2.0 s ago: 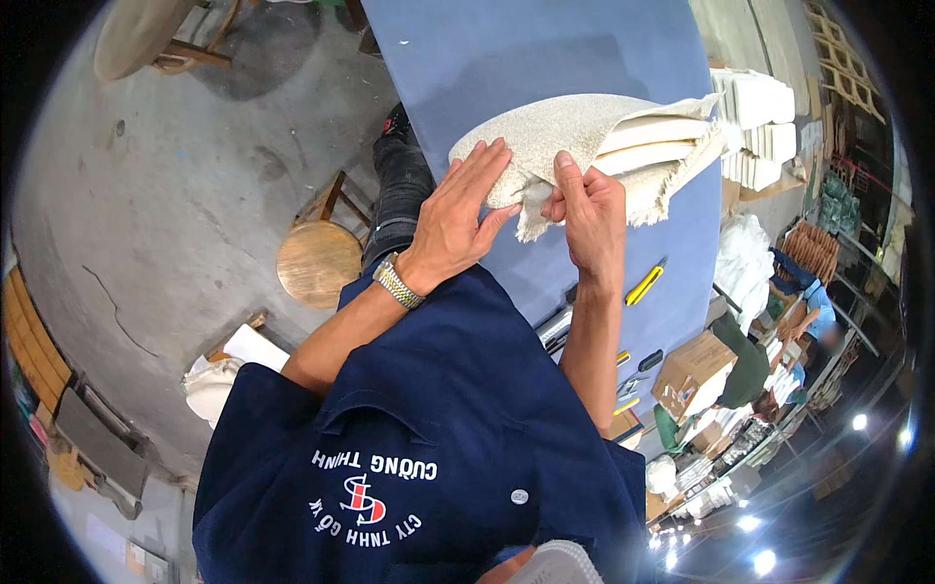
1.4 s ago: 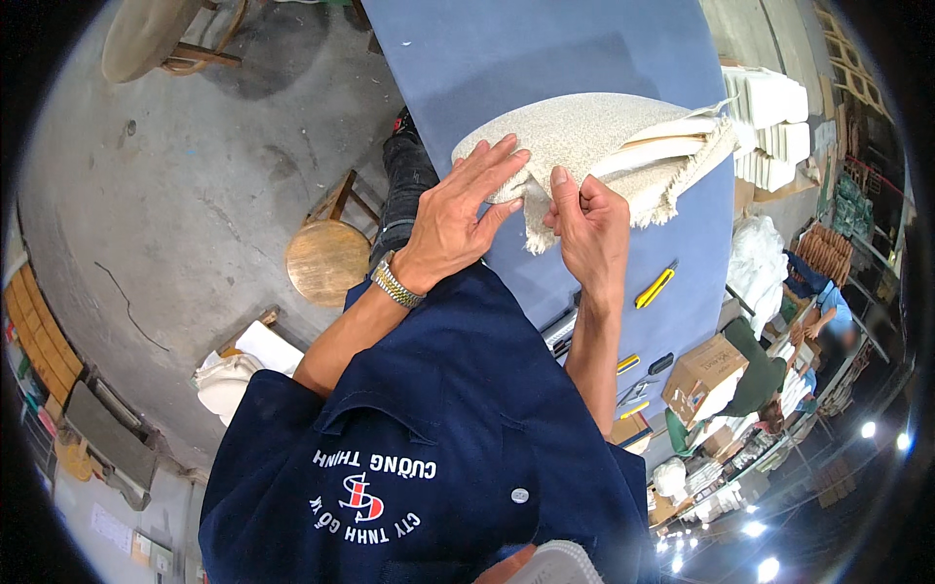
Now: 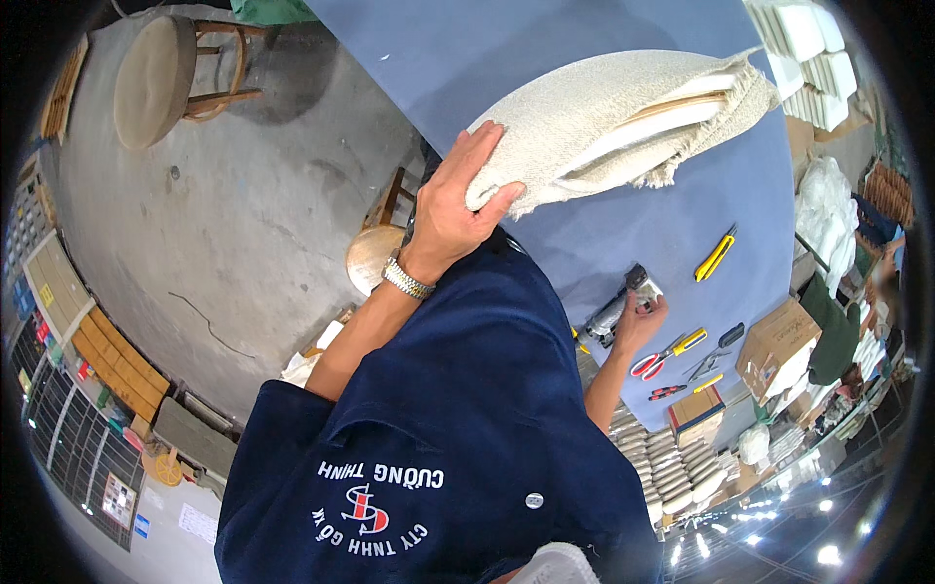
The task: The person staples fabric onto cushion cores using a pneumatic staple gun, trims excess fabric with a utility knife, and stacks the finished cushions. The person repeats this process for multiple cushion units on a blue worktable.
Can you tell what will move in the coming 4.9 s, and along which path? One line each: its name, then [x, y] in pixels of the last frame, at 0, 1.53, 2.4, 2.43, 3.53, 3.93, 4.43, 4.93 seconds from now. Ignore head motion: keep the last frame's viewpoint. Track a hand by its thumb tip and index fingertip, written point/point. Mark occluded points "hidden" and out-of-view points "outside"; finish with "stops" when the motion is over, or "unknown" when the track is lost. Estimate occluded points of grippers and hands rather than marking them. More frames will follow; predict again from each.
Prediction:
cream fabric-covered cushion: [621, 124] [613, 128] [629, 132] [628, 135] [610, 175] [583, 247] [590, 246] [620, 233]
silver pneumatic staple gun: [628, 299] [563, 268] [621, 299] stops
left hand: [517, 186]/[498, 127] [499, 214]/[513, 139] [511, 199]/[515, 134] [511, 201]/[516, 136] [474, 219]/[483, 155] [433, 296]/[484, 209] [610, 266]/[665, 211] [605, 277]/[670, 240]
right hand: [631, 290]/[657, 290] [536, 273]/[547, 207] [632, 256]/[668, 234] [646, 238]/[683, 220] [730, 200]/[723, 183] [672, 270]/[668, 267] [667, 264]/[663, 271] [662, 280]/[677, 272]

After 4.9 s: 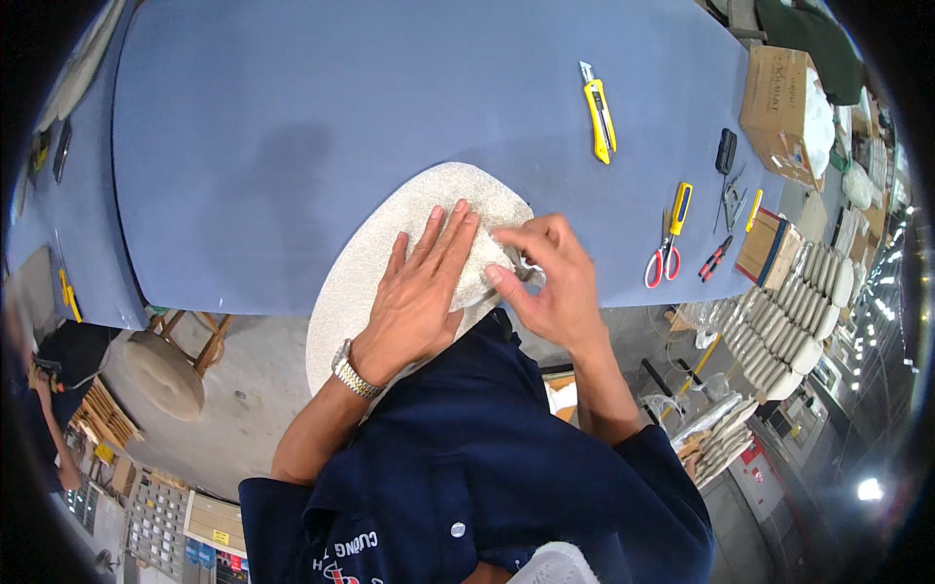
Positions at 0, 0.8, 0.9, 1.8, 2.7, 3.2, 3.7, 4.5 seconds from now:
cream fabric-covered cushion: [402, 285] [413, 274] [416, 270] [421, 261] [425, 270] [411, 272] [399, 277] [401, 273]
left hand: [455, 305]/[473, 214] [443, 306]/[469, 221] [440, 304]/[463, 224] [426, 293]/[480, 224] [443, 284]/[453, 202] [447, 289]/[449, 215] [457, 283]/[462, 219] [448, 287]/[482, 213]
right hand: [493, 269]/[506, 240] [495, 250]/[511, 275] [494, 250]/[505, 272] [483, 241]/[487, 265] [472, 245]/[483, 258] [479, 241]/[493, 246] [490, 238]/[500, 239] [508, 242]/[515, 264]

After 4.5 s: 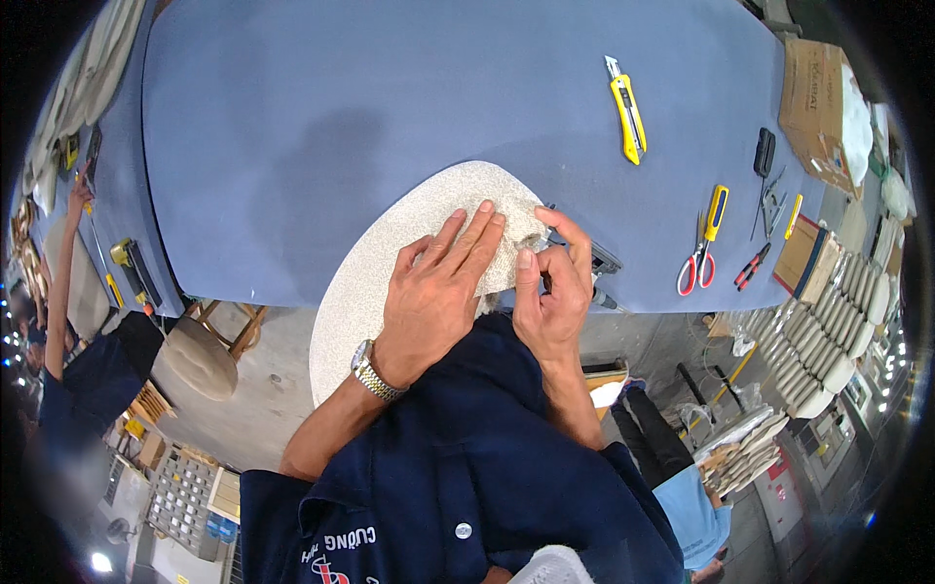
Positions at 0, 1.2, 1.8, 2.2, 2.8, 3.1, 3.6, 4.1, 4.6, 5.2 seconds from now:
cream fabric-covered cushion: [416, 277] [434, 280] [429, 277] [432, 274] [436, 259] [431, 250] [430, 256] [421, 274] stops
silver pneumatic staple gun: [595, 267] [595, 267] [592, 272] [584, 342] [563, 316] [548, 314] [547, 309] [555, 338] [547, 324] [535, 339]
left hand: [466, 291]/[499, 218] [499, 264]/[490, 185] [497, 255]/[514, 189] [465, 261]/[516, 190] [480, 278]/[514, 195] [478, 283]/[513, 198] [481, 282]/[515, 195] [468, 264]/[465, 185] [459, 270]/[471, 192] [460, 271]/[475, 195]
right hand: [523, 249]/[531, 270] [511, 254]/[512, 257] [561, 283]/[591, 238] [529, 337]/[553, 272] [525, 342]/[541, 269] [524, 349]/[539, 273] [520, 343]/[536, 268] [511, 323]/[537, 264] [508, 327]/[526, 265] [505, 338]/[517, 274]

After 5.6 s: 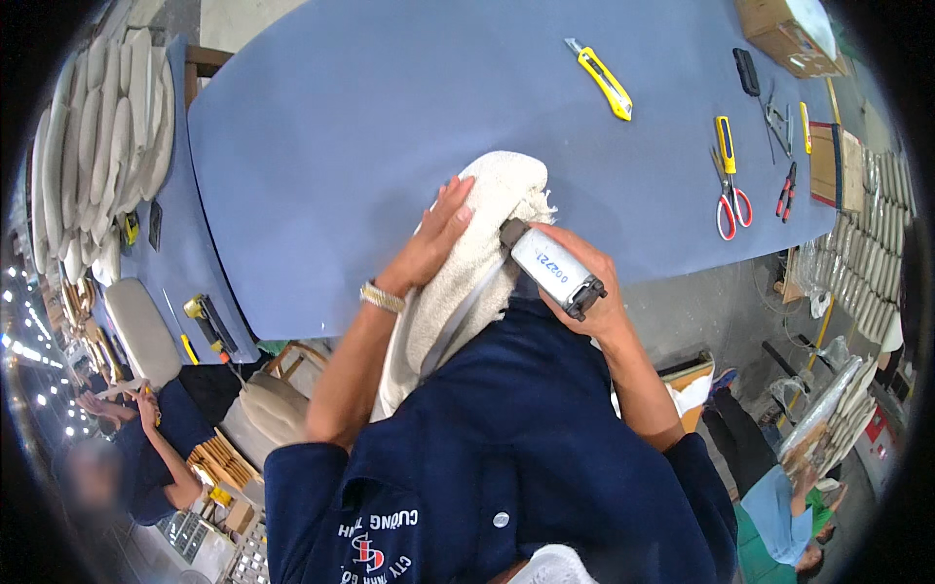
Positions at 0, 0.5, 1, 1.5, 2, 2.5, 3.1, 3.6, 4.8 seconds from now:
cream fabric-covered cushion: [460, 270] [463, 266] [463, 255] [453, 262] [480, 249] [490, 243] [487, 229] [486, 226] [486, 233]
silver pneumatic staple gun: [552, 269] [548, 275] [548, 283] [559, 286] [576, 204] [578, 215] [581, 237] [576, 246] [557, 248]
left hand: [469, 219]/[468, 182] [491, 263]/[465, 198] [484, 267]/[465, 198] [491, 268]/[475, 198] [518, 207]/[504, 143] [514, 223]/[485, 163] [509, 234]/[476, 173] [502, 238]/[479, 172] [498, 253]/[461, 191]
right hand: [541, 282]/[536, 229] [534, 289]/[536, 236] [532, 296]/[529, 241] [539, 300]/[534, 248] [559, 236]/[562, 188] [561, 239]/[561, 186] [563, 257]/[556, 199] [559, 264]/[549, 210] [548, 265]/[541, 217]

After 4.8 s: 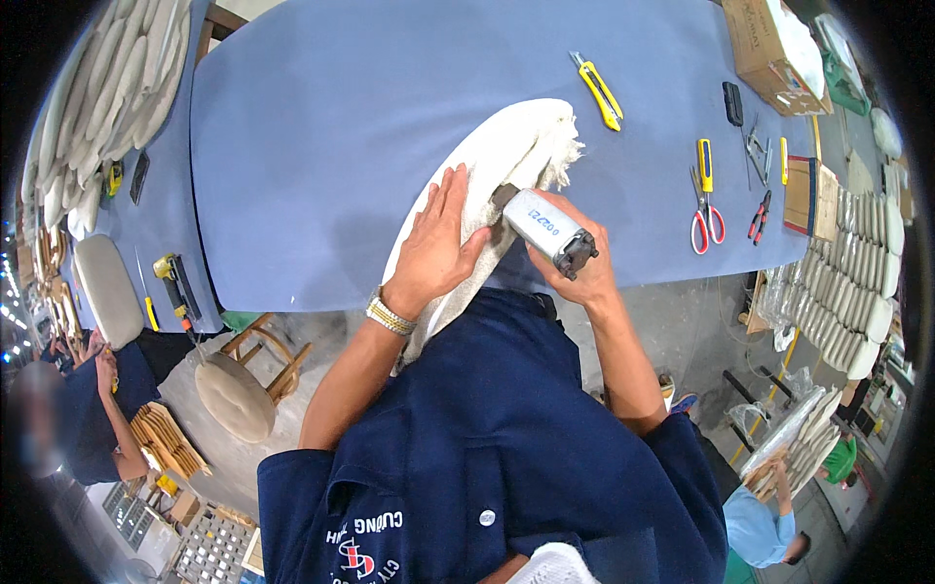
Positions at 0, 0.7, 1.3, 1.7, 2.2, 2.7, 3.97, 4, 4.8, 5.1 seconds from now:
silver pneumatic staple gun: [544, 229] [543, 245] [535, 254] [533, 258] [535, 248] [529, 275] [516, 282] [517, 280] [516, 279] [522, 273]
left hand: [484, 232]/[456, 169] [475, 241]/[452, 175] [473, 240]/[456, 173] [480, 242]/[465, 173] [467, 235]/[452, 183] [462, 267]/[435, 202] [466, 263]/[451, 197] [452, 251]/[444, 196] [460, 273]/[419, 219] [464, 272]/[427, 214]
right hand: [533, 245]/[532, 198] [528, 263]/[523, 207] [524, 271]/[518, 216] [520, 275]/[513, 221] [524, 268]/[517, 216] [516, 283]/[510, 235] [504, 304]/[494, 251] [505, 301]/[495, 249] [507, 290]/[491, 245] [516, 290]/[497, 239]

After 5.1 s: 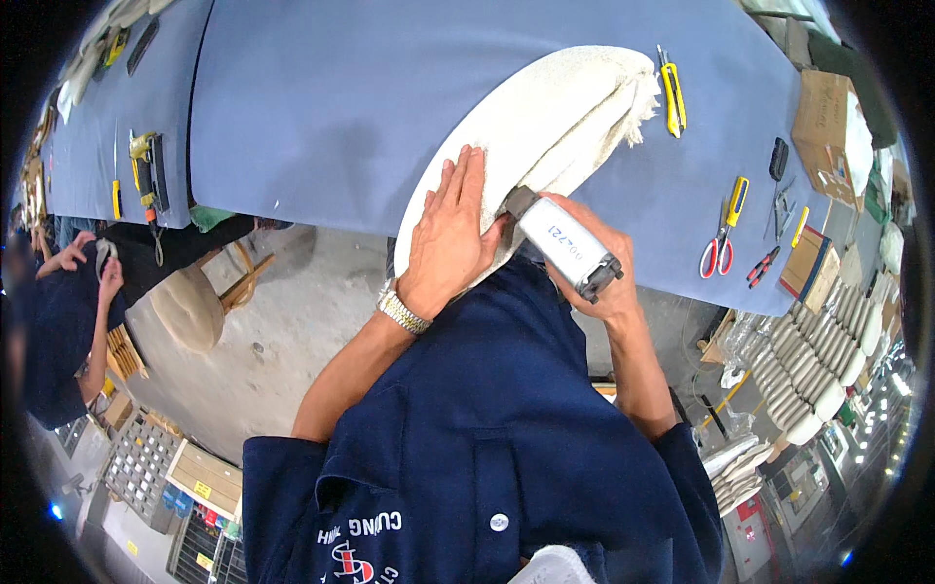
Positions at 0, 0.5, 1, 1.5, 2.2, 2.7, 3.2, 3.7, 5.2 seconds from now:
cream fabric-covered cushion: [519, 150] [515, 154] [513, 160] [509, 165] [512, 159] [510, 171] [510, 164] stops
silver pneumatic staple gun: [562, 244] [557, 253] [553, 258] [553, 249] [546, 270] [536, 268] [529, 276] [531, 278] [503, 290]
left hand: [491, 223]/[473, 149] [484, 227]/[474, 149] [502, 232]/[493, 144] [489, 231]/[465, 161] [484, 243]/[461, 168] [488, 268]/[466, 163] [466, 254]/[439, 179] [470, 258]/[444, 182] [454, 265]/[421, 196]
right hand: [549, 259]/[548, 200] [538, 267]/[538, 211] [539, 274]/[532, 215] [536, 266]/[533, 212] [532, 282]/[526, 231] [517, 280]/[514, 230] [518, 289]/[513, 237] [517, 292]/[509, 239] [492, 303]/[485, 248]

